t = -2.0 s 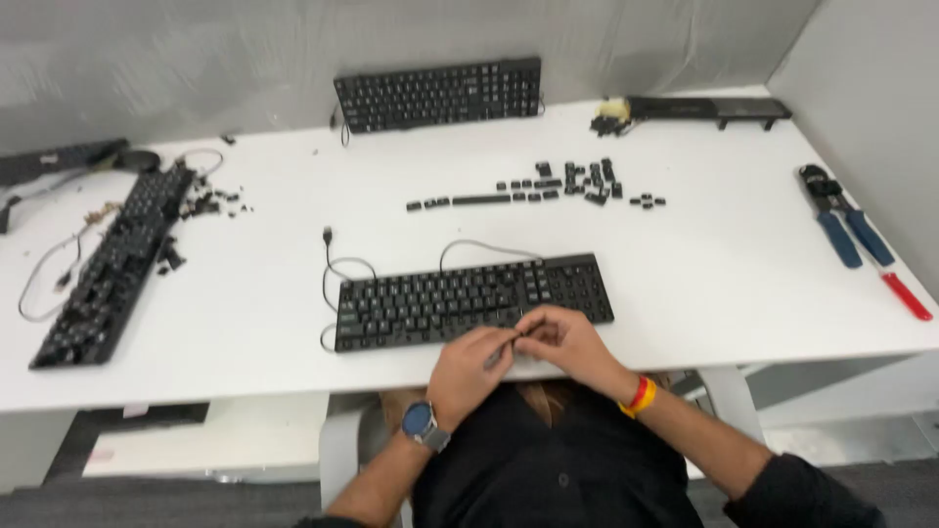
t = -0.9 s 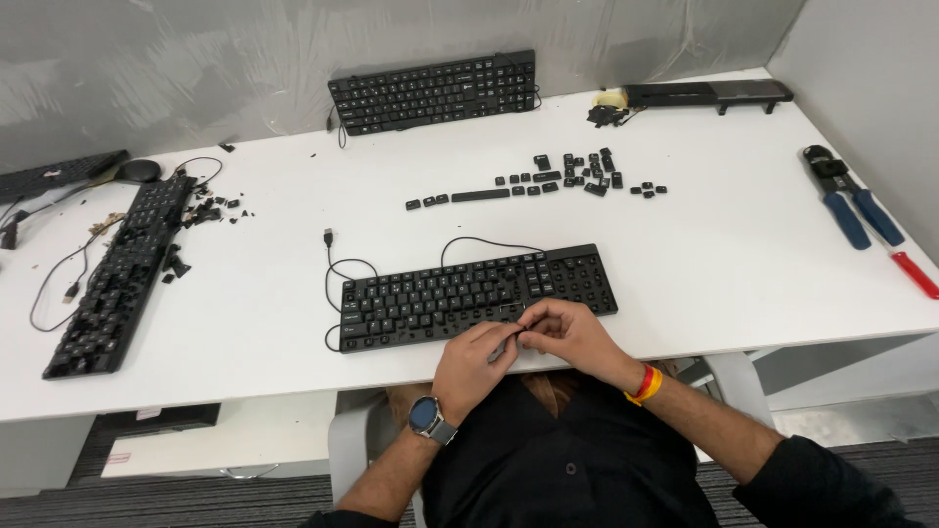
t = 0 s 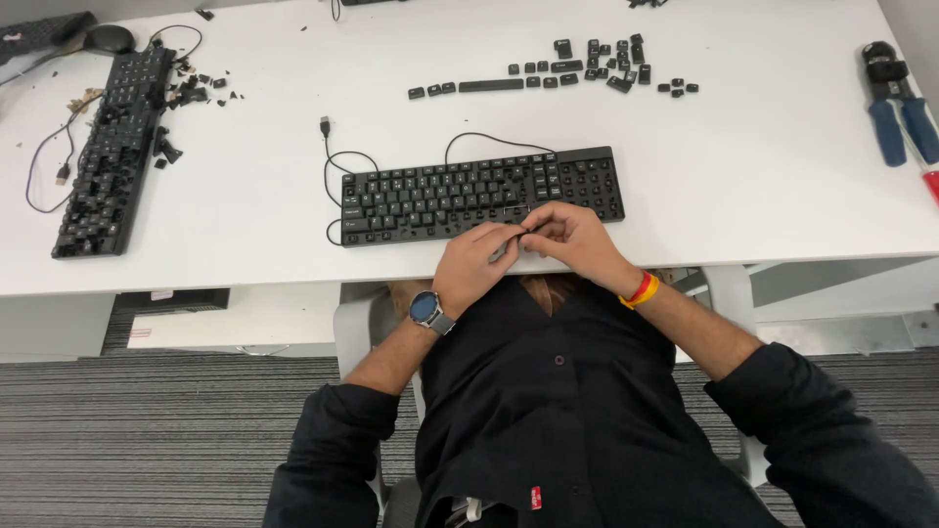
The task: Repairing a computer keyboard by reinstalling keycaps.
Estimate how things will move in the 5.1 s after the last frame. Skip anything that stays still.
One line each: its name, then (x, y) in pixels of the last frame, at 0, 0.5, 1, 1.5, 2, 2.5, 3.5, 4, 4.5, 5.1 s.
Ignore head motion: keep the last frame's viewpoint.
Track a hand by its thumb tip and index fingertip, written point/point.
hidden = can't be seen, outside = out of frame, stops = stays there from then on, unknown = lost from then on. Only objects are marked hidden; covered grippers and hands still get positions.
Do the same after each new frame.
small black keycap: (524, 233) (523, 238) (543, 166) (536, 176) (532, 191) (531, 194) (532, 193) (532, 192) (530, 191) (533, 198)
left hand: (518, 244)/(521, 228) (518, 249)/(521, 233) (510, 201)/(500, 162) (522, 206)/(519, 178) (530, 214)/(531, 199) stops
right hand: (527, 242)/(524, 228) (528, 240)/(524, 226) (545, 179)/(546, 164) (542, 185)/(541, 169) (540, 188)/(538, 175) (539, 198)/(535, 184) stops

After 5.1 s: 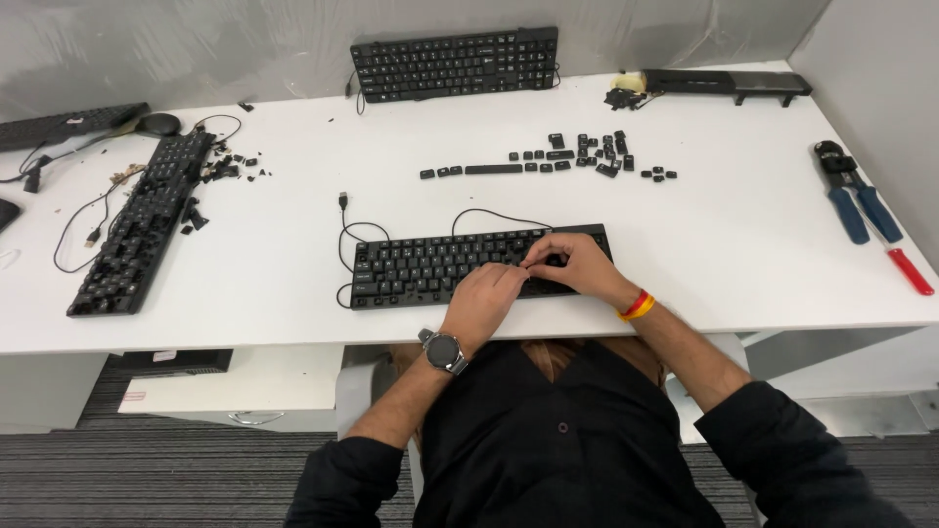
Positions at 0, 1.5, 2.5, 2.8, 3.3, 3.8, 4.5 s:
small black keycap: (525, 268) (489, 260) (506, 177) (505, 177) (509, 179) (512, 178) (513, 167)
left hand: (519, 282)/(522, 272) (490, 266)/(492, 253) (501, 301)/(499, 300) stops
right hand: (531, 269)/(527, 260) (491, 272)/(484, 259) (508, 181)/(501, 165) (496, 171)/(499, 167) (500, 174)/(500, 171) (505, 173)/(505, 168) (507, 159)/(524, 156)

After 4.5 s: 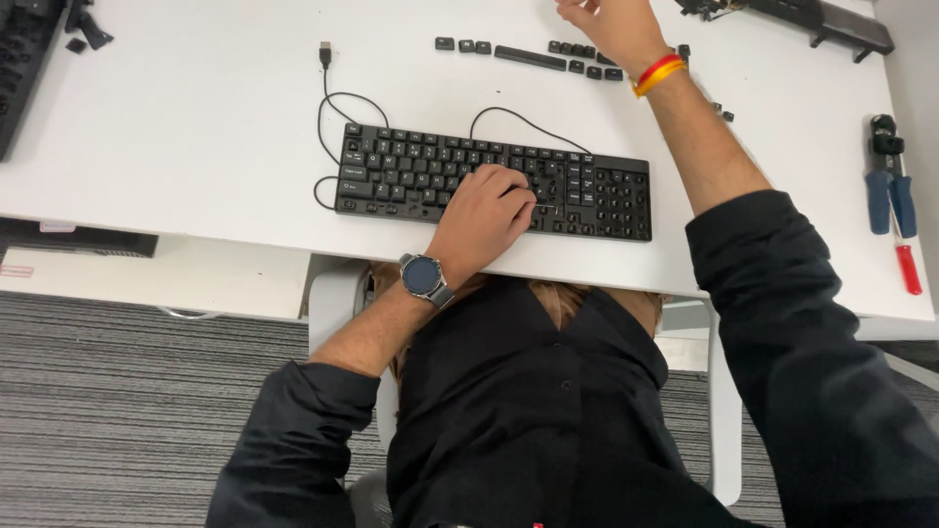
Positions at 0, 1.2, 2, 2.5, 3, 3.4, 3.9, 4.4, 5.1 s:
left hand: (528, 207)/(526, 203) (484, 180)/(476, 180) (481, 170)/(475, 170) (562, 204)/(573, 206) (563, 208)/(569, 211) (556, 203)/(563, 212) (557, 209)/(564, 216) (561, 209)/(567, 217) (564, 213)/(569, 221)
right hand: (564, 12)/(585, 15) (592, 199)/(602, 166) (588, 201)/(597, 169) (570, 230)/(585, 204) (577, 214)/(581, 195) (576, 214)/(580, 190) (574, 219)/(575, 192) (572, 222)/(580, 196) (576, 218)/(584, 196)

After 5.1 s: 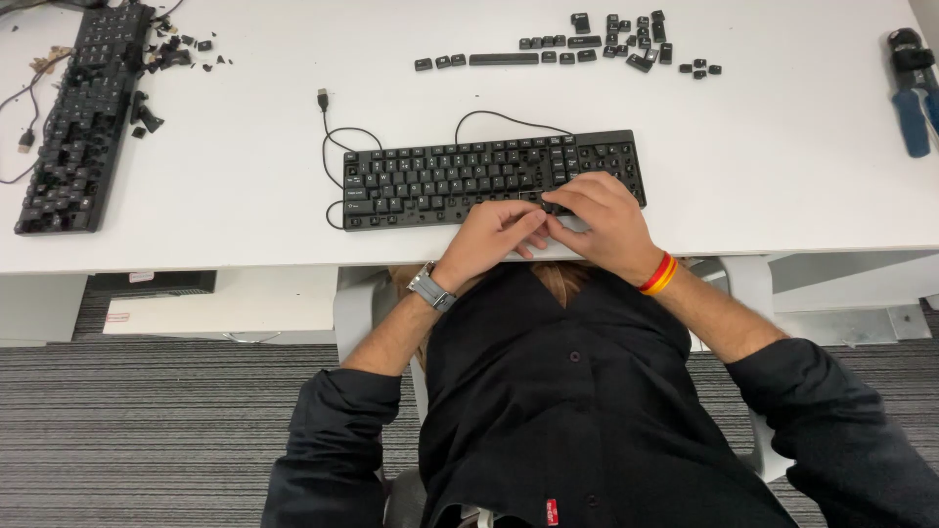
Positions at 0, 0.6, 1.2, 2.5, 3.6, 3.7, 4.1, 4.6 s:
small black keycap: (549, 208) (546, 210) (550, 59) (512, 46) hidden hidden hidden hidden
left hand: (538, 214)/(550, 221) (536, 210)/(545, 205) (537, 219)/(545, 218) (540, 231)/(547, 226) (447, 202)/(442, 198) (452, 205)/(439, 198) (448, 199)/(435, 203) (444, 184)/(442, 172)
right hand: (549, 218)/(548, 195) (546, 219)/(548, 200) (556, 71)/(562, 56) (515, 38)/(517, 34) (553, 208)/(552, 166) stops

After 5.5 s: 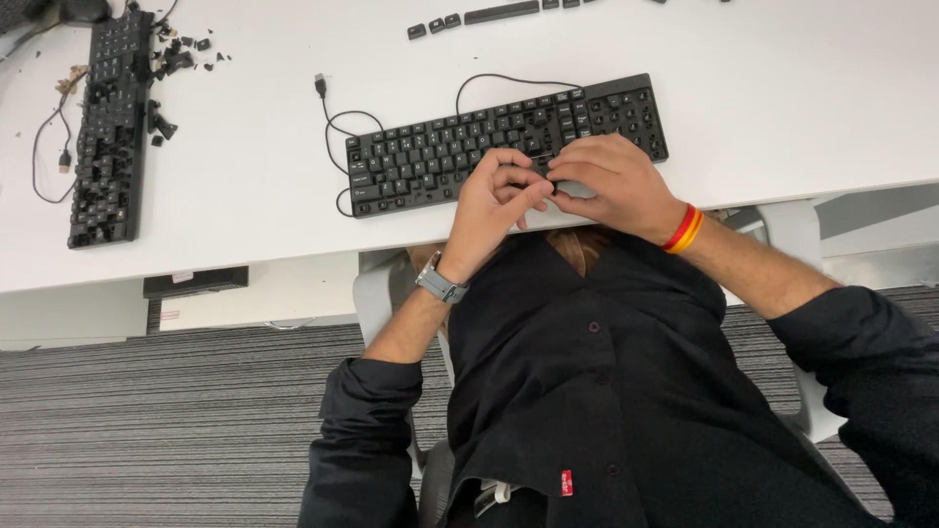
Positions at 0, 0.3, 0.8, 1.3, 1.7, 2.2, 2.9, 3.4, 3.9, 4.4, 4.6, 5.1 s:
small black keycap: (552, 186) (553, 191) (556, 189) (550, 190) (552, 198) (541, 197) (542, 202) (544, 200) (543, 195) (525, 7) outside (501, 9)
left hand: (542, 187)/(529, 164) (542, 189)/(530, 165) (541, 187)/(531, 165) (541, 187)/(530, 167) (543, 193)/(532, 174) (542, 202)/(526, 165) (542, 207)/(530, 162) (543, 203)/(533, 161) (537, 204)/(532, 175) (444, 201)/(438, 205) (437, 201)/(437, 205) (431, 205)/(434, 209)
right hand: (555, 194)/(554, 172) (556, 197)/(552, 179) (558, 201)/(552, 181) (556, 204)/(550, 183) (555, 212)/(569, 193) (551, 204)/(549, 187) (552, 212)/(544, 194) (554, 209)/(550, 189) (558, 205)/(554, 186) (534, 17)/(536, 2) (513, 7)/outside (512, 14)/(516, 4)

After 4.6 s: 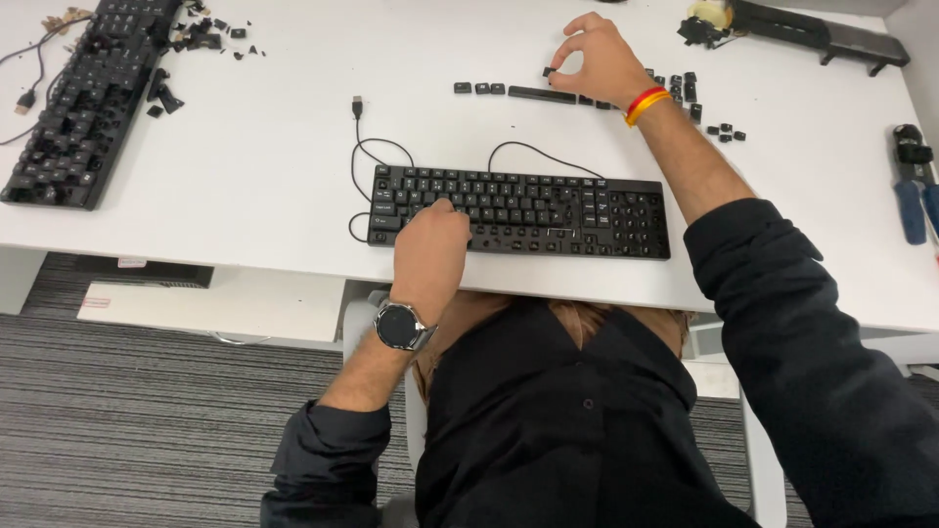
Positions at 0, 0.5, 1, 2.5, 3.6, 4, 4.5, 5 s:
black keyboard with missing keycaps: (518, 213) (518, 213) (518, 213) (518, 213) (518, 213) (549, 219) (561, 217) (561, 217)
small black keycap: hidden hidden hidden hidden hidden hidden (525, 233) (551, 254)
left hand: (460, 234)/(458, 238) (452, 236)/(455, 241) (455, 227)/(461, 222) (477, 219)/(480, 219) (477, 221)/(482, 215) (498, 227)/(498, 219) (521, 235)/(521, 226) (547, 247)/(545, 240)
right hand: (553, 81)/(558, 70) (549, 87)/(553, 79) (560, 125)/(569, 116) (597, 236)/(603, 188) (594, 237)/(600, 189) (597, 243)/(602, 200) (598, 234)/(604, 200) (563, 272)/(572, 244)

